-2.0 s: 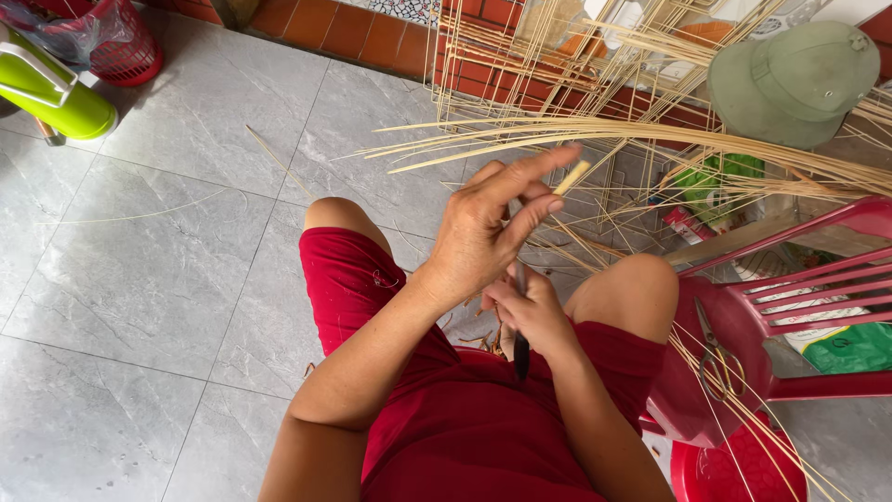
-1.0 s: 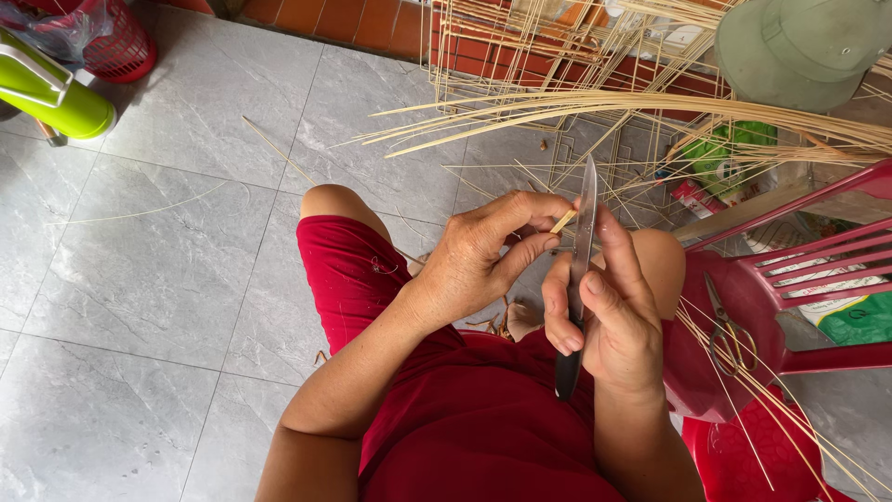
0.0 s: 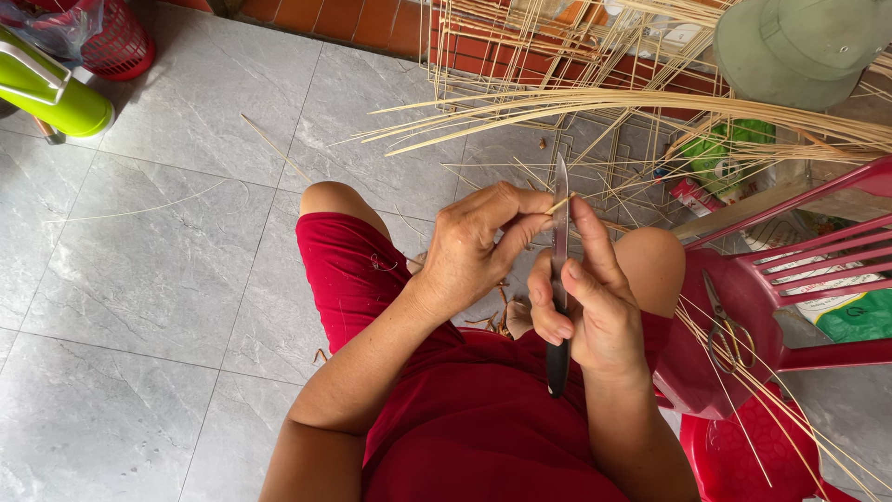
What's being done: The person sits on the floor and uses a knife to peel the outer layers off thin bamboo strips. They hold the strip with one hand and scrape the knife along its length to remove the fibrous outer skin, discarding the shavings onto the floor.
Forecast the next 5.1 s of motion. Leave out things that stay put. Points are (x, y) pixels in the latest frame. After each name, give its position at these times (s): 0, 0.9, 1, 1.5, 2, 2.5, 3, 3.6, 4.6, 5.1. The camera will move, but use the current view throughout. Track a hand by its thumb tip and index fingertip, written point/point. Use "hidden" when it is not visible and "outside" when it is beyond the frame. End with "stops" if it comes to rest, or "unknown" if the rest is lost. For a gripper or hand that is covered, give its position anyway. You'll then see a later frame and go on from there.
black-handled knife: (559, 275) (563, 270) (546, 273) (561, 256) (589, 259) (505, 277) (461, 277) (407, 244) (526, 167) (564, 195)
long thin bamboo strip: (474, 248) (534, 213) (534, 210) (480, 177) (461, 174) (440, 169) (423, 207) (383, 224) (467, 245) (502, 222)
left hand: (550, 225)/(556, 201) (523, 224)/(536, 207) (523, 220)/(530, 205) (465, 153)/(478, 151) (183, 29)/(215, 43) (396, 209)/(393, 225) (443, 295)/(450, 307) (392, 361)/(388, 376) (357, 329)/(346, 274) (462, 266)/(482, 226)
right hand: (581, 264)/(580, 197) (576, 250)/(565, 191) (557, 247)/(544, 194) (573, 232)/(565, 186) (597, 234)/(593, 193) (496, 272)/(486, 227) (456, 288)/(445, 231) (402, 256)/(380, 218) (512, 180)/(516, 139) (546, 206)/(557, 168)

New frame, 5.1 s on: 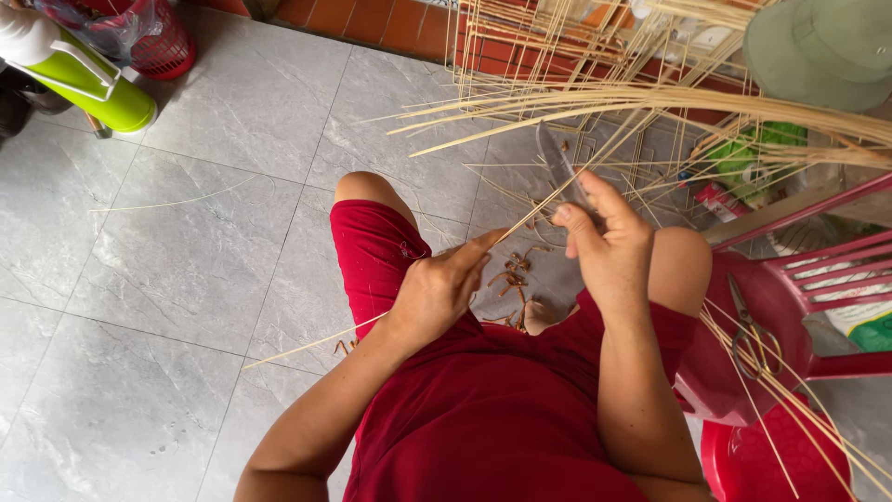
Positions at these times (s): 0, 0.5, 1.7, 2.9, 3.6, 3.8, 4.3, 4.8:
black-handled knife: (580, 198) (666, 193) (666, 216) (720, 232) (629, 258) (665, 251) (865, 403) outside
long thin bamboo strip: (519, 224) (518, 236) (531, 238) (582, 253) (537, 252) (521, 240) (488, 256) (455, 208)
thin tan bamboo strip: hidden hidden hidden hidden (658, 227) (649, 239) (708, 282) (557, 336)
left hand: (479, 267)/(499, 227) (386, 301)/(401, 276) (419, 289)/(440, 262) (441, 308)/(456, 291) (494, 282)/(505, 271) (483, 280)/(494, 270) (432, 287)/(444, 282) (444, 227)/(453, 209)
right hand: (562, 209)/(573, 172) (650, 199)/(672, 169) (654, 210)/(679, 177) (714, 230)/(738, 203) (607, 236)/(599, 234) (644, 232)/(635, 233) outside outside

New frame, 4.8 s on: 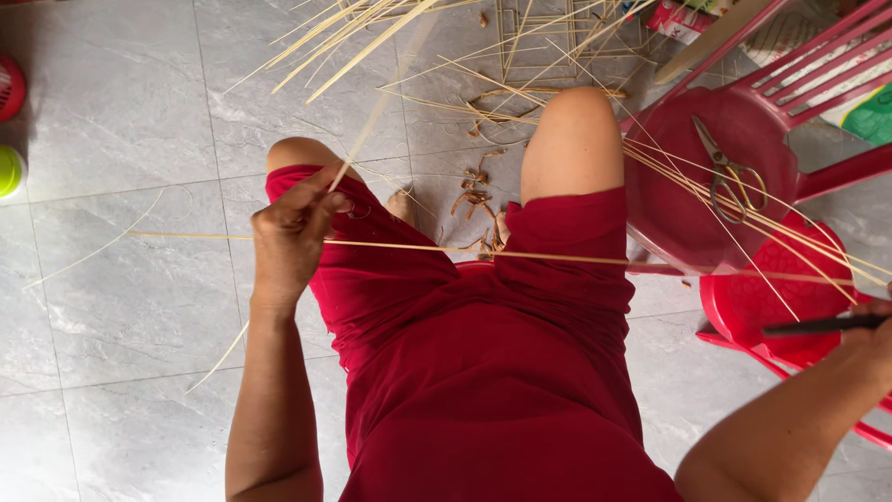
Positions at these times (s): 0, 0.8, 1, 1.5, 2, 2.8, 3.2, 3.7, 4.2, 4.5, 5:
black-handled knife: (857, 322) (714, 245) (788, 276) (810, 243) (812, 243) (444, 262) (423, 274) (469, 169) (463, 180) (479, 240) (583, 199)
long thin bamboo strip: (341, 170) (481, 222) (406, 209) (447, 207) (458, 204) (266, 137) (300, 99) (368, 138) (406, 157) (379, 176) (385, 204)
thin tan bamboo strip: (516, 254) (497, 251) stops
left hand: (338, 197)/(339, 173) (465, 243)/(472, 226) (316, 242)/(313, 234) (288, 274)/(286, 265) (346, 230)/(346, 218) (161, 33)/(175, 0) (235, 45)/(245, 22) (307, 99)/(240, 73) (397, 166)/(374, 115) (499, 179)/(487, 127) (504, 156)/(505, 118)
right hand: outside (736, 186)/(714, 190) (794, 152)/(773, 155) (797, 141)/(783, 140) (811, 137)/(798, 134) (434, 264)/(413, 255) (409, 274)/(362, 253) (420, 166)/(413, 158) (424, 162)/(416, 155) (431, 170)/(435, 161) (633, 165)/(555, 102)

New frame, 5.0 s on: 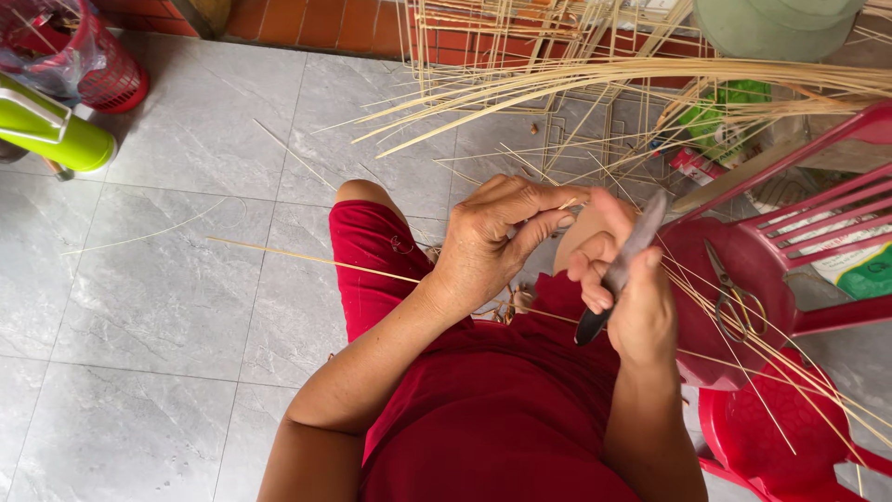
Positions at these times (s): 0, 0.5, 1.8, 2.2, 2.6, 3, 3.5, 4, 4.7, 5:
black-handled knife: (619, 271) (604, 297) (597, 291) (603, 294) (584, 299) (554, 311) (539, 276) (543, 272) (509, 280) (500, 288)
long thin bamboo strip: (467, 240) (493, 252) (491, 249) (499, 245) (530, 229) (535, 221) (516, 204) (518, 203) (473, 254) (457, 244)
fine bamboo sliver: hidden hidden hidden hidden hidden hidden (674, 172) (677, 192) (461, 375) (442, 365)
left hand: (568, 221)/(576, 194) (596, 240)/(605, 212) (594, 237)/(608, 199) (580, 232)/(599, 210) (592, 223)/(597, 192) (602, 217)/(601, 200) (547, 130)/(541, 74) (498, 202)/(496, 215) (471, 249)/(474, 258) (451, 256)/(454, 257)
right hand: (665, 248)/(604, 194) (627, 284)/(617, 205) (619, 276)/(617, 205) (628, 275)/(619, 203) (602, 272)/(601, 207) (552, 267)/(543, 204) (534, 241)/(521, 206) (541, 238)/(528, 198) (494, 278)/(481, 231) (488, 287)/(467, 244)

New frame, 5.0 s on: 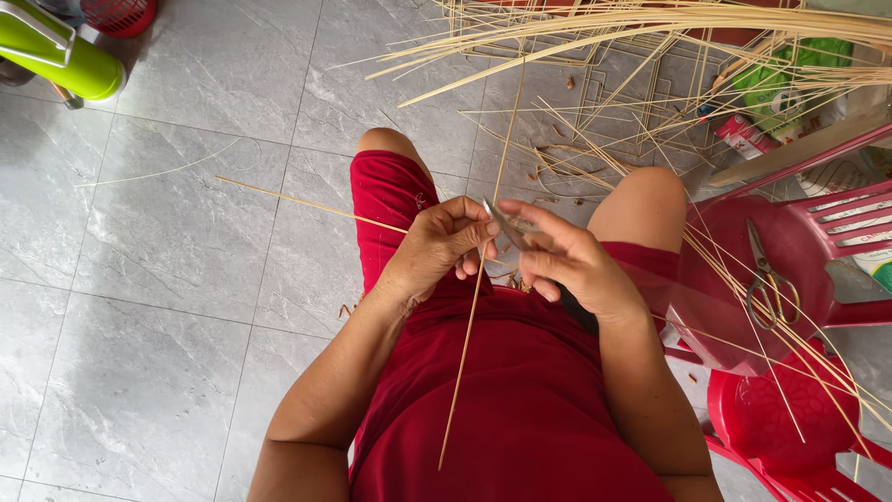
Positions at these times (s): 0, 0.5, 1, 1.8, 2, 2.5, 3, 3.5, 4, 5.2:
black-handled knife: (537, 261) (541, 257) (642, 175) (601, 214) (560, 245) (658, 277) (679, 309) (673, 312) (671, 314) (664, 301)
long thin bamboo strip: (495, 209) (484, 200) (526, 188) (512, 233) (488, 257) (489, 279) (496, 281) (493, 281) (494, 281) (500, 276)
fine bamboo sliver: (467, 335) (396, 343) (294, 288) hidden hidden hidden hidden hidden hidden hidden
left hand: (487, 221)/(490, 223) (446, 268)/(442, 269) (239, 322)/(237, 321) (212, 237)/(213, 216) (451, 174)/(469, 146) (650, 185)/(677, 157) (674, 227)/(704, 192) (675, 228)/(703, 197) (672, 226)/(705, 197) (661, 210)/(689, 181)
right hand: (524, 258)/(505, 210) (517, 206)/(500, 177) (649, 123)/(631, 119) (582, 182)/(562, 177) (529, 222)/(508, 221) (720, 272)/(651, 187) (733, 282)/(732, 192) (724, 287)/(720, 200) (722, 290)/(719, 199) (711, 268)/(705, 182)

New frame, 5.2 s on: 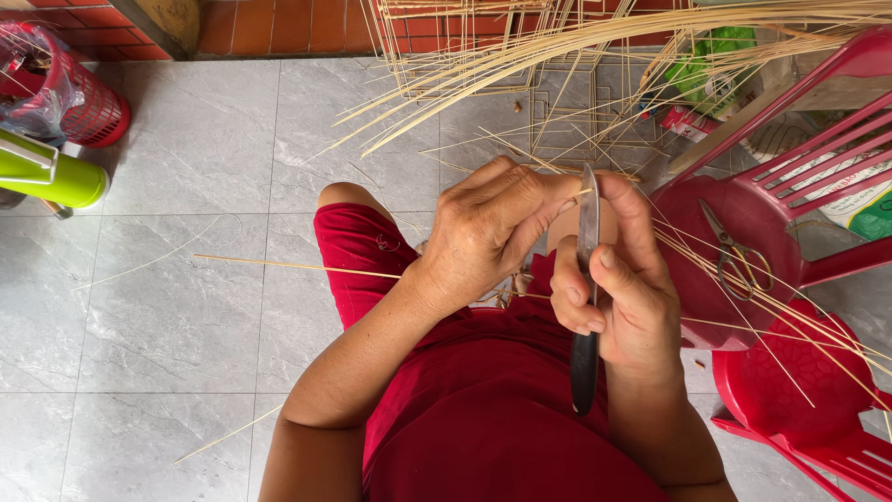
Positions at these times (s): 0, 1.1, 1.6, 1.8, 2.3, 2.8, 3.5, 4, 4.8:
black-handled knife: (587, 289) (480, 312) (554, 261) (481, 302) (555, 248) (505, 278) (493, 290) (558, 251) (547, 263)
long thin bamboo strip: (439, 293) (474, 195) (518, 169) (501, 157) (531, 147) (516, 147) (527, 133) (554, 136) (552, 143)
left hand: (567, 208)/(577, 180) (628, 16)/(600, 22) (557, 147)/(555, 143) (591, 33)/(578, 41) (548, 145)/(549, 130) (580, 21)/(562, 22) (599, 42)/(592, 52) (556, 141)/(556, 139) (550, 152)/(550, 155)
right hand: (615, 251)/(598, 177) (462, 266)/(440, 240) (548, 201)/(529, 168) (465, 250)/(444, 230) (548, 185)/(529, 158) (485, 231)/(466, 208) (475, 239)/(455, 219) (542, 191)/(524, 172) (529, 205)/(509, 185)

